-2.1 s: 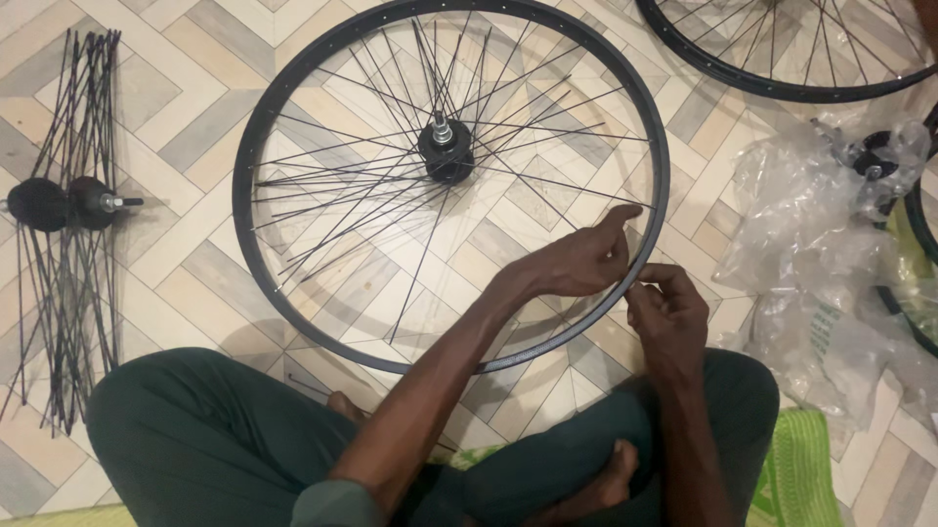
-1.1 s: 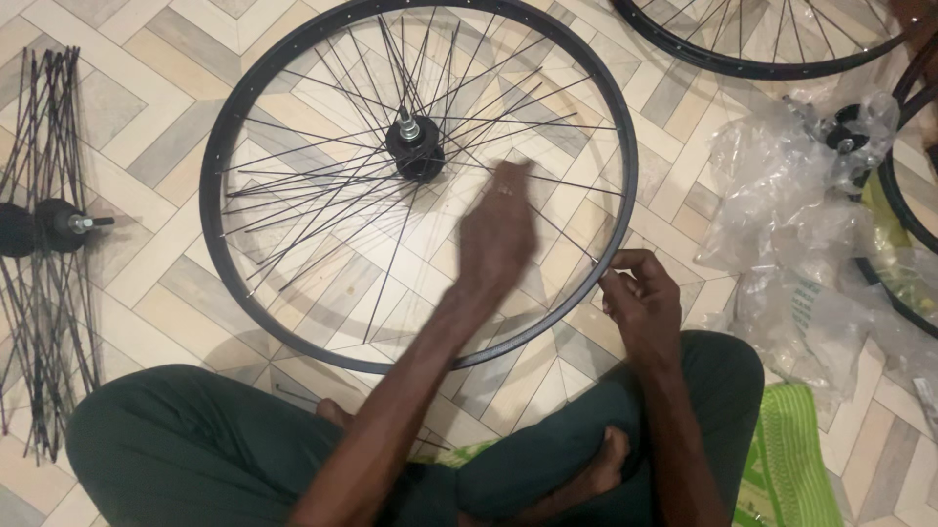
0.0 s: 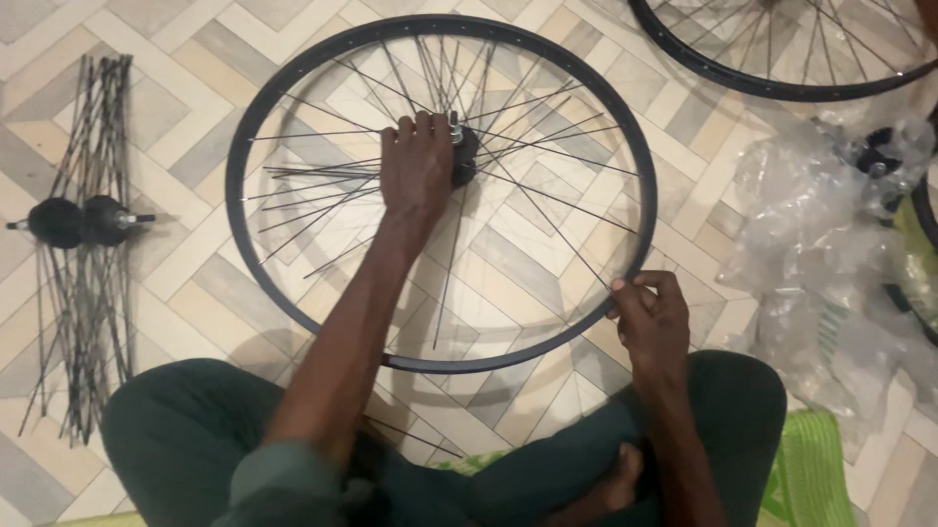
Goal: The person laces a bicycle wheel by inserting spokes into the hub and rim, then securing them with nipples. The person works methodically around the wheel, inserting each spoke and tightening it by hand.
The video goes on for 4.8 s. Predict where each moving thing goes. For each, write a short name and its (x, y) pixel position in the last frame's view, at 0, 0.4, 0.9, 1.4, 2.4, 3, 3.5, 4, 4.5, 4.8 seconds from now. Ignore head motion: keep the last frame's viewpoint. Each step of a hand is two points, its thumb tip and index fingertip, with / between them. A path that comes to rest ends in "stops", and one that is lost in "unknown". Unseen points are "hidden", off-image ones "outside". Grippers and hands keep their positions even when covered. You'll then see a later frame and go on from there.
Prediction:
black bicycle wheel, partly laced: (444, 184) (447, 185) (445, 187) (437, 190) (441, 186) (441, 189) (434, 192) (425, 190) stops
left hand: (438, 148)/(438, 125) (438, 143)/(436, 115) (395, 185)/(393, 169) (398, 186)/(392, 153) (438, 231)/(427, 238) (501, 229)/(486, 225) (560, 250)/(492, 229) (612, 264)/(619, 249) (608, 261)/(621, 252) (605, 266)/(619, 256)
right hand: (619, 284)/(630, 284) (618, 289)/(627, 289) (603, 285)/(620, 275) (606, 277)/(622, 263) (643, 320)/(634, 301) (624, 300)/(620, 303) (657, 252)/(645, 260) (661, 270)/(650, 256) (642, 296)/(649, 286) (638, 295)/(645, 286)

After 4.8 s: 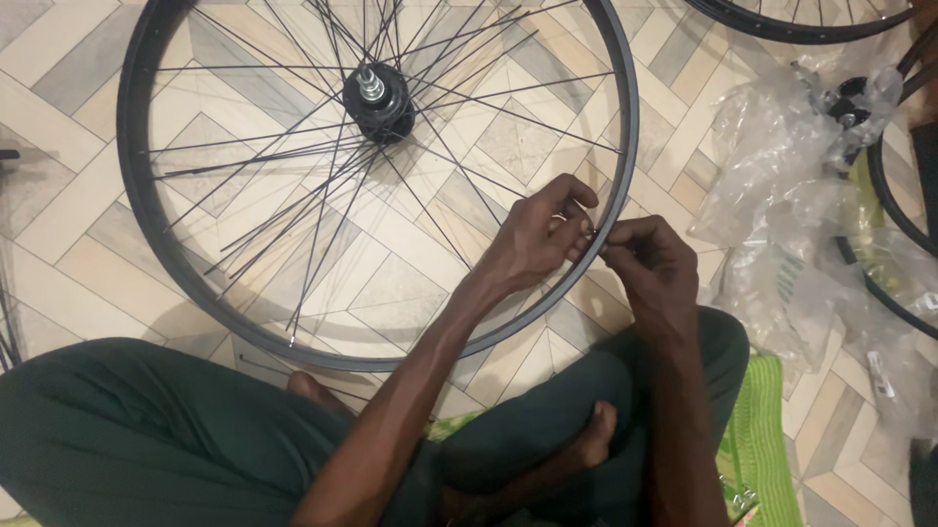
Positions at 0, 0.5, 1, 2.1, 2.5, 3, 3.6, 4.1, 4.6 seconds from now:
left hand: (576, 218)/(590, 207) (603, 227)/(596, 186) (594, 211)/(590, 157) (587, 180)/(590, 146) (600, 175)/(600, 136) (567, 246)/(572, 228) (573, 229)/(580, 209) (570, 223)/(574, 214) (586, 215)/(583, 204)
right hand: (607, 247)/(615, 239) (605, 245)/(612, 221) (595, 237)/(600, 217) (610, 260)/(599, 245) (597, 254)/(589, 255) (605, 256)/(605, 242) (588, 259)/(597, 250) (587, 253)/(593, 245) (593, 244)/(602, 229)

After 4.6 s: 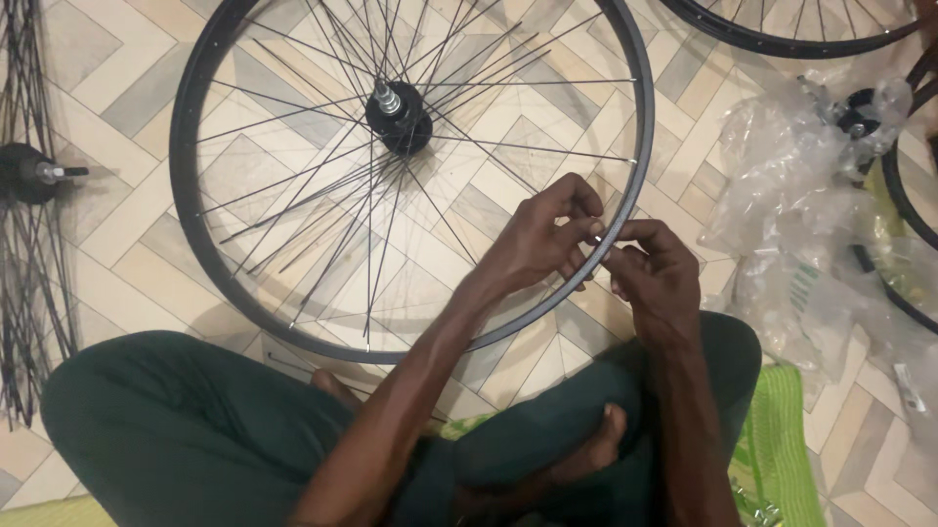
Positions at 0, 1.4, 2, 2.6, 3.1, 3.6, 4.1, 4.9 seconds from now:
left hand: (596, 225)/(594, 215) (595, 229)/(609, 173) (584, 208)/(588, 173) (451, 190)/(415, 162) (489, 205)/(483, 179) (539, 212)/(497, 187) (592, 230)/(603, 217) (596, 233)/(604, 219)
right hand: (605, 254)/(614, 240) (597, 253)/(598, 243) (600, 256)/(602, 246) (612, 285)/(608, 273) (607, 259)/(606, 253) (636, 238)/(638, 221) (634, 240)/(630, 227) (625, 258)/(634, 246)

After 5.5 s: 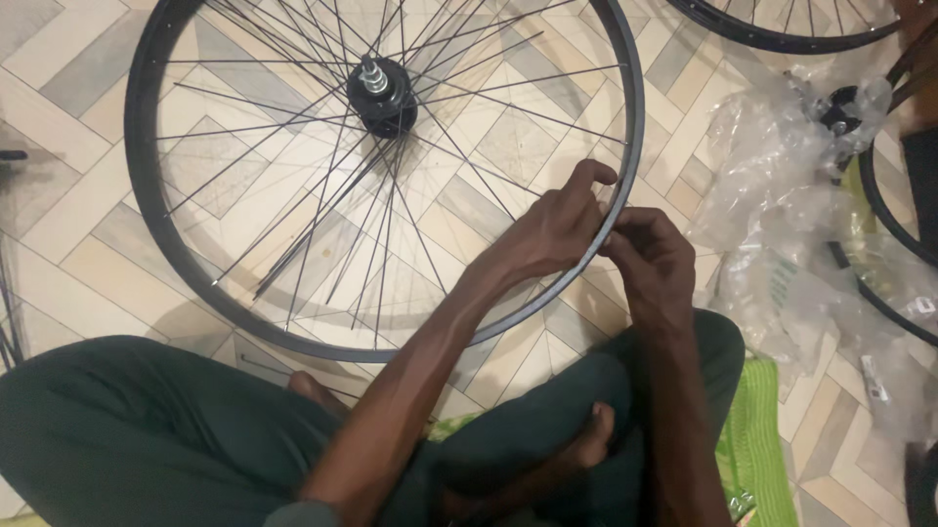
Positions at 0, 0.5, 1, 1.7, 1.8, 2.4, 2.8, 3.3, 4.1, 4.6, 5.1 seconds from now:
left hand: (605, 218)/(602, 180) (592, 214)/(593, 159) (582, 196)/(586, 161) (580, 190)/(587, 147) (586, 187)/(591, 151) (584, 191)/(584, 146) (589, 179)/(591, 131) (583, 205)/(581, 197) (590, 218)/(593, 210) (581, 224)/(594, 196) (578, 220)/(594, 203)
right hand: (608, 235)/(613, 221) (598, 229)/(603, 214) (751, 395)/(761, 387) (695, 440)/(703, 433) (698, 443)/(705, 435) (755, 431)/(769, 426) (709, 324)/(711, 306) (599, 249)/(592, 244) (616, 243)/(614, 226) (601, 254)/(610, 246) (604, 254)/(613, 244)

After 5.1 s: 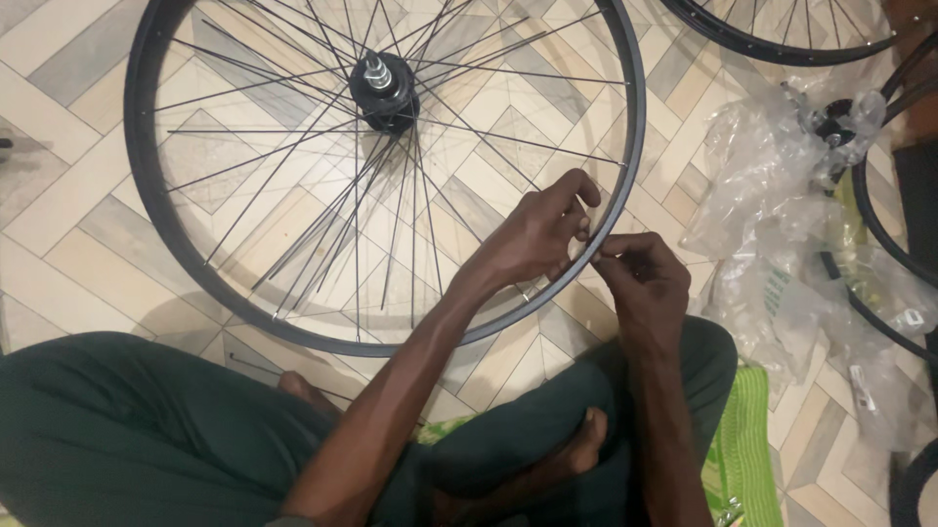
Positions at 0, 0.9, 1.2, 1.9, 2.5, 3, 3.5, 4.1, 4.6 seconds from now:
black bicycle wheel, partly laced: (385, 117) (395, 120) (390, 116) (387, 116) (389, 120) (388, 121) (402, 118) (403, 117) (483, 26)
left hand: (575, 224)/(591, 208) (598, 208)/(596, 194) (591, 209)/(600, 185) (587, 217)/(597, 165) (582, 215)/(594, 164) (576, 217)/(539, 217) (596, 200)/(568, 214) (619, 258)/(613, 219) (696, 84)/(712, 51)
right hand: (599, 259)/(609, 249) (607, 238)/(611, 223) (596, 240)/(600, 225) (587, 245)/(591, 232) (589, 246)/(593, 231) (578, 246)/(584, 234) (594, 240)/(597, 226) (597, 250)/(604, 224) (596, 239)/(590, 232)

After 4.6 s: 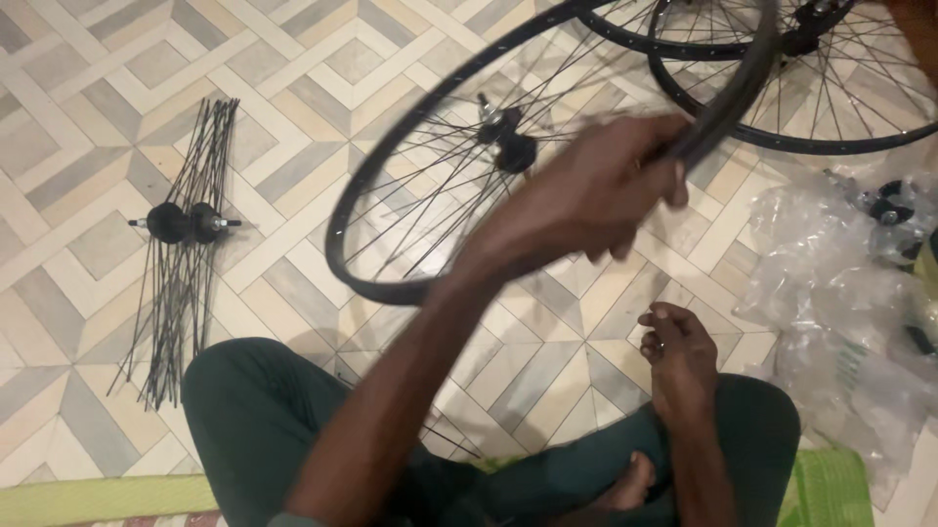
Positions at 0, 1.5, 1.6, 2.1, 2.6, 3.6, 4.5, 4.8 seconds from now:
black bicycle wheel, partly laced: (528, 139) (514, 66) (516, 63) (546, 75) (558, 183) (517, 230) (511, 218) (510, 216)
right hand: (658, 314)/(654, 309) (529, 131)/(540, 113) (530, 130)/(542, 113) (529, 140)/(544, 140) (533, 176)/(540, 189) (505, 225)/(511, 236) (574, 294)/(557, 299) (557, 300)/(555, 299)

